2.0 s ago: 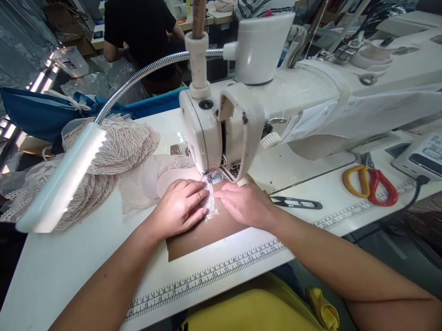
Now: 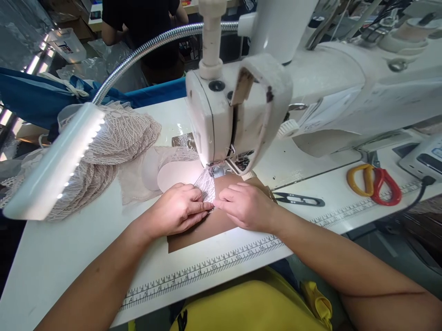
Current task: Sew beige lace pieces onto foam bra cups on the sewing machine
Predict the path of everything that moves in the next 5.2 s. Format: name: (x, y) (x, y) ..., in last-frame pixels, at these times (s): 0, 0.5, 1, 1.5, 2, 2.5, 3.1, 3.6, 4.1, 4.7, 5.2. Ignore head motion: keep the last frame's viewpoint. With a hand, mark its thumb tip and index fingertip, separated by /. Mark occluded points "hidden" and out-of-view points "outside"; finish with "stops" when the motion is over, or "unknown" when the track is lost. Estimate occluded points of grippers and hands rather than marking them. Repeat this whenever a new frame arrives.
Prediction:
beige lace bra piece with foam cups: (171, 176) (171, 174) (169, 172) (167, 170) (165, 169) (161, 187) (162, 186) (163, 184) (161, 182) (155, 181) (141, 182)
left hand: (207, 213)/(215, 208) (208, 196)/(214, 184) (207, 195)/(214, 185) (203, 188)/(212, 179) (202, 186)/(208, 175) (212, 200)/(212, 190) (212, 199)/(214, 183) (212, 197)/(212, 181) (210, 194)/(214, 185) (199, 181)/(203, 174) (190, 178)/(194, 169)
right hand: (225, 205)/(221, 207) (226, 204)/(223, 207) (228, 194)/(222, 195) (228, 186)/(218, 184) (228, 186)/(215, 183) (230, 186)/(220, 185) (226, 193)/(219, 194) (228, 205)/(227, 207) (228, 197)/(220, 197) (225, 190)/(213, 184) (226, 194)/(214, 188)

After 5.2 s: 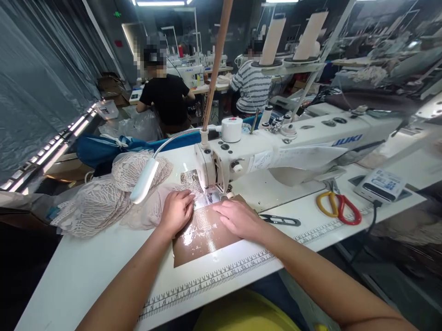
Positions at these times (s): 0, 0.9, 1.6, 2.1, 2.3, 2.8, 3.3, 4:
beige lace bra piece with foam cups: (157, 204) (183, 231) (191, 249) (190, 251) (190, 250) (190, 250) (190, 253) (200, 248)
black thread snips: (281, 220) (267, 210) (232, 219) (217, 215) (215, 212) (216, 221) (214, 224) (221, 216)
left hand: (193, 202)/(197, 196) (190, 214)/(188, 200) (202, 229)/(203, 218) (207, 228)/(206, 230) (206, 227)/(207, 227) (207, 226)/(209, 227) (210, 230)/(191, 238) (193, 239)/(199, 228)
right hand: (221, 214)/(212, 210) (284, 216)/(268, 213) (224, 227)/(220, 221) (209, 218)/(204, 218) (218, 211)/(207, 208) (212, 226)/(207, 224) (208, 228)/(206, 226) (220, 222)/(220, 225)

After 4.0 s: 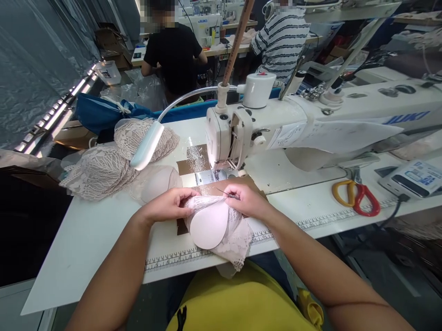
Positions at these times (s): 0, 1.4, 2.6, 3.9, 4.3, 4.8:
beige lace bra piece with foam cups: (204, 221) (204, 228) (213, 225) (211, 229) (212, 228) (216, 229)
black thread snips: (228, 194) (225, 201) (238, 207) (208, 191) (210, 195) (213, 188)
left hand: (198, 212)/(204, 202) (213, 205)/(213, 207) (189, 184)/(187, 188) (205, 198)/(204, 202) (205, 199)/(203, 203) (191, 214)/(196, 205)
right hand: (226, 199)/(225, 202) (219, 205)/(213, 200) (239, 208)/(236, 214) (209, 198)/(201, 189) (206, 201)/(205, 197) (209, 195)/(213, 200)

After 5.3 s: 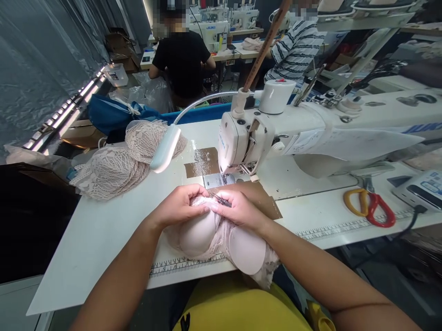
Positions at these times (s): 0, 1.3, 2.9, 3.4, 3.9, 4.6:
beige lace bra piece with foam cups: (222, 237) (226, 238) (220, 242) (231, 233) (237, 229) (230, 222)
black thread snips: (220, 199) (218, 199) (220, 196) (221, 197) (239, 200) (235, 200)
left hand: (210, 208)/(210, 200) (216, 206)/(214, 209) (212, 213)/(206, 219) (215, 202)/(213, 209) (212, 183)/(211, 180) (214, 193)/(222, 187)
right hand: (211, 206)/(222, 210) (214, 205)/(215, 203) (225, 198)/(217, 196) (217, 209)/(223, 208) (239, 199)/(232, 200) (236, 199)/(237, 203)

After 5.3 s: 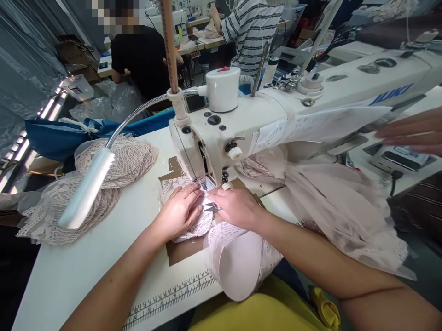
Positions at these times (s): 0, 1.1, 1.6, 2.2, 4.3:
black thread snips: (213, 207) (213, 207) (213, 207) (212, 207) (290, 214)
left hand: (201, 206)/(204, 193) (196, 201)/(202, 192) (203, 203)/(207, 194) (202, 202)/(206, 193) (128, 234)/(130, 216)
right hand: (219, 207)/(208, 199) (218, 206)/(208, 199) (217, 206)/(210, 201) (216, 205)/(208, 198) (280, 216)/(271, 207)

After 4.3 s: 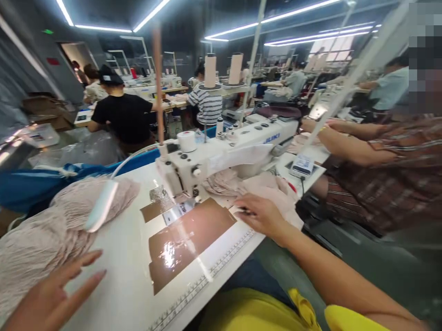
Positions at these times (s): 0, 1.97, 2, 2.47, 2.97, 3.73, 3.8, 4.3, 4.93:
black thread snips: (243, 211) (246, 178) (246, 176) (263, 160) (264, 182) (262, 207) (266, 202) (264, 180) (284, 213)
pile of beige lace bra pieces: (256, 190) (248, 201) (249, 201) (251, 202) (257, 213) (255, 221) (254, 220) (255, 218) (255, 212)
beige lace bra piece with foam cups: hidden hidden hidden hidden hidden hidden hidden (251, 184) (265, 199)
right hand: (237, 213)/(232, 209) (241, 185)/(242, 185) (241, 184)/(244, 185) (256, 163)/(256, 166) (256, 186)/(260, 189) (256, 209)/(252, 210) (260, 202)/(255, 199) (258, 181)/(253, 175) (270, 203)/(263, 199)

